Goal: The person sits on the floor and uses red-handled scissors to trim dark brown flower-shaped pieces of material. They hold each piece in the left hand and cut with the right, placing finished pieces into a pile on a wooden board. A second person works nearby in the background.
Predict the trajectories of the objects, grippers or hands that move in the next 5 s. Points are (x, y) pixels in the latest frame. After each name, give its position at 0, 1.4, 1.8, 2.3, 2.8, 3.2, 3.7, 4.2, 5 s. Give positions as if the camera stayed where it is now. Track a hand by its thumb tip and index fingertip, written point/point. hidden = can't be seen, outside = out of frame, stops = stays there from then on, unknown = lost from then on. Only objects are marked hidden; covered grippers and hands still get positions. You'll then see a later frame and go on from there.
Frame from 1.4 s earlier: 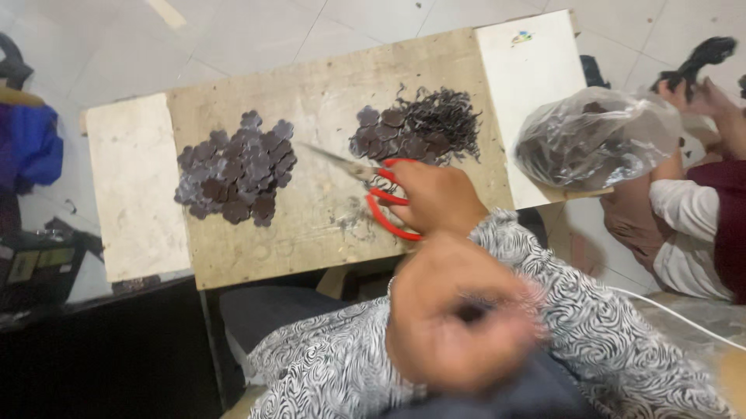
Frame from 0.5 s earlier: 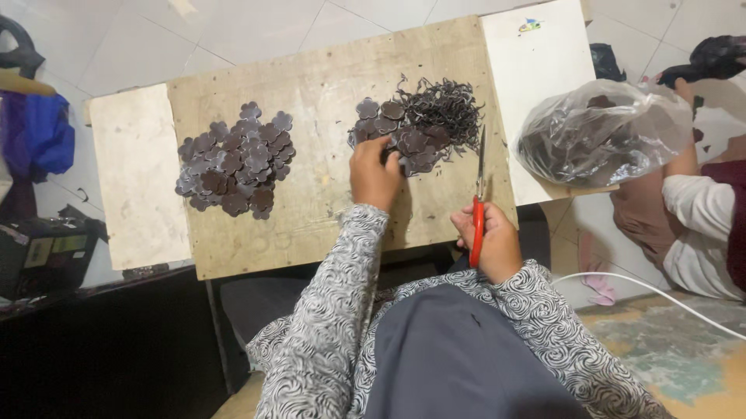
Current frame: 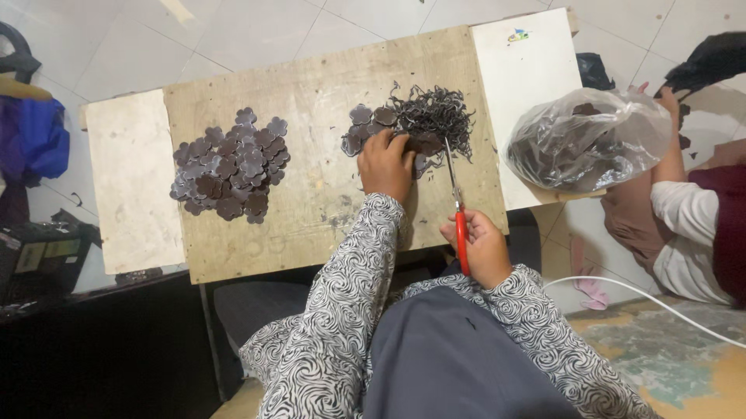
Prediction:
red-handled scissors: (458, 207) (477, 194) (429, 242) (405, 240) (405, 239) (405, 238) (404, 239) stops
dark brown flower-shaped piece: hidden (396, 212) (369, 192) (378, 200) (381, 194) (386, 190) (380, 194) (383, 197) (379, 209)
left hand: (412, 152)/(404, 138) (379, 226)/(381, 228) (361, 203)/(361, 181) (374, 211)/(372, 201) (380, 208)/(373, 204) (384, 204)/(373, 201) (381, 206)/(373, 201) (379, 209)/(372, 205) (381, 216)/(384, 216)
right hand: (445, 229)/(450, 218) (421, 229)/(431, 210) (417, 293)/(412, 233) (406, 289)/(390, 244) (400, 285)/(389, 246) (402, 280)/(390, 253) (404, 283)/(400, 269) (408, 287)/(395, 265) (411, 287)/(389, 263)

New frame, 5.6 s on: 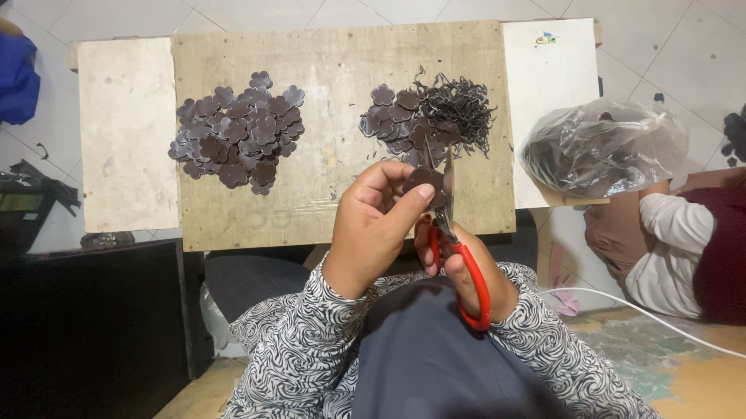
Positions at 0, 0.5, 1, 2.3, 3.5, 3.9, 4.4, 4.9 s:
red-handled scissors: (442, 223) (447, 227) (449, 225) (444, 220) (419, 212) (434, 196) (517, 190) (516, 184)
dark brown flower-shaped piece: (424, 185) (432, 193) (436, 192) (425, 184) (360, 170) (364, 178) stops
left hand: (424, 190)/(425, 186) (431, 198)/(428, 200) (436, 198)/(431, 203) (424, 183)/(426, 185) (365, 168)/(362, 163) (366, 179)/(358, 175) stops
right hand: (459, 263)/(419, 246) (460, 265)/(419, 244) (452, 253)/(426, 241) (445, 243)/(426, 249) (421, 230)/(435, 214) (432, 220)/(449, 201) (498, 193)/(507, 185) (502, 189)/(495, 188)

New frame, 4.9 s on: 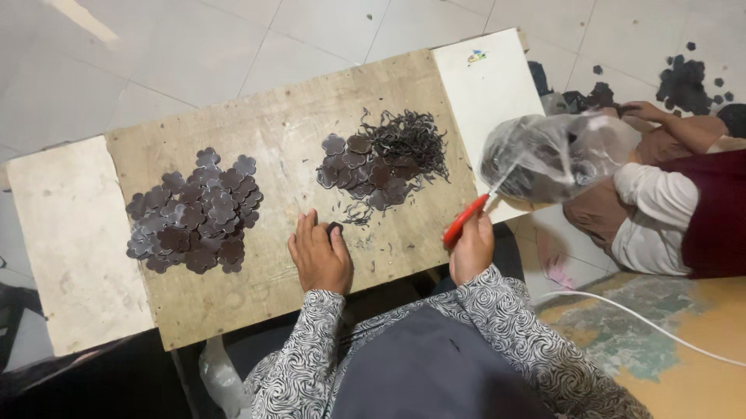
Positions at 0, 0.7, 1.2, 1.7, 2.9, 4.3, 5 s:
red-handled scissors: (483, 203) (443, 190) (436, 183) (450, 188) (433, 196) (428, 205) (422, 281)
dark brown flower-shaped piece: (335, 229) (341, 233) (342, 232) (340, 232) (344, 223) (335, 202) (377, 246)
left hand: (336, 232)/(328, 226) (342, 235)/(336, 232) (343, 233)/(337, 229) (344, 234)/(335, 229) (348, 227)/(341, 221) (340, 208)/(333, 200) (378, 254)/(379, 244)
right hand: (471, 211)/(464, 210) (423, 213)/(434, 200) (418, 211)/(434, 202) (430, 212)/(441, 200) (427, 218)/(438, 196) (424, 226)/(433, 203) (439, 323)/(400, 274)

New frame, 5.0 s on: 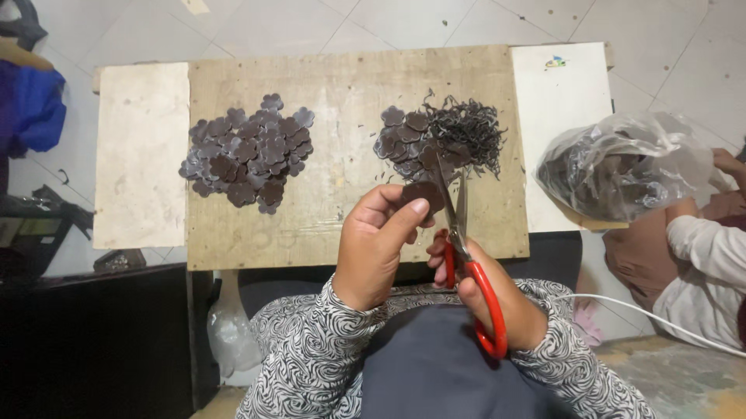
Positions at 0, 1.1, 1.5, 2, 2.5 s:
dark brown flower-shaped piece: (421, 198) (434, 207) (422, 205) (429, 209) (429, 211)
left hand: (420, 205)/(422, 198) (435, 213)/(433, 212) (426, 213)/(426, 203) (435, 220)/(430, 206) (435, 222)/(429, 207)
right hand: (468, 283)/(433, 239) (469, 282)/(442, 275) (473, 286)/(431, 258) (470, 292)/(434, 266) (473, 292)/(447, 281)

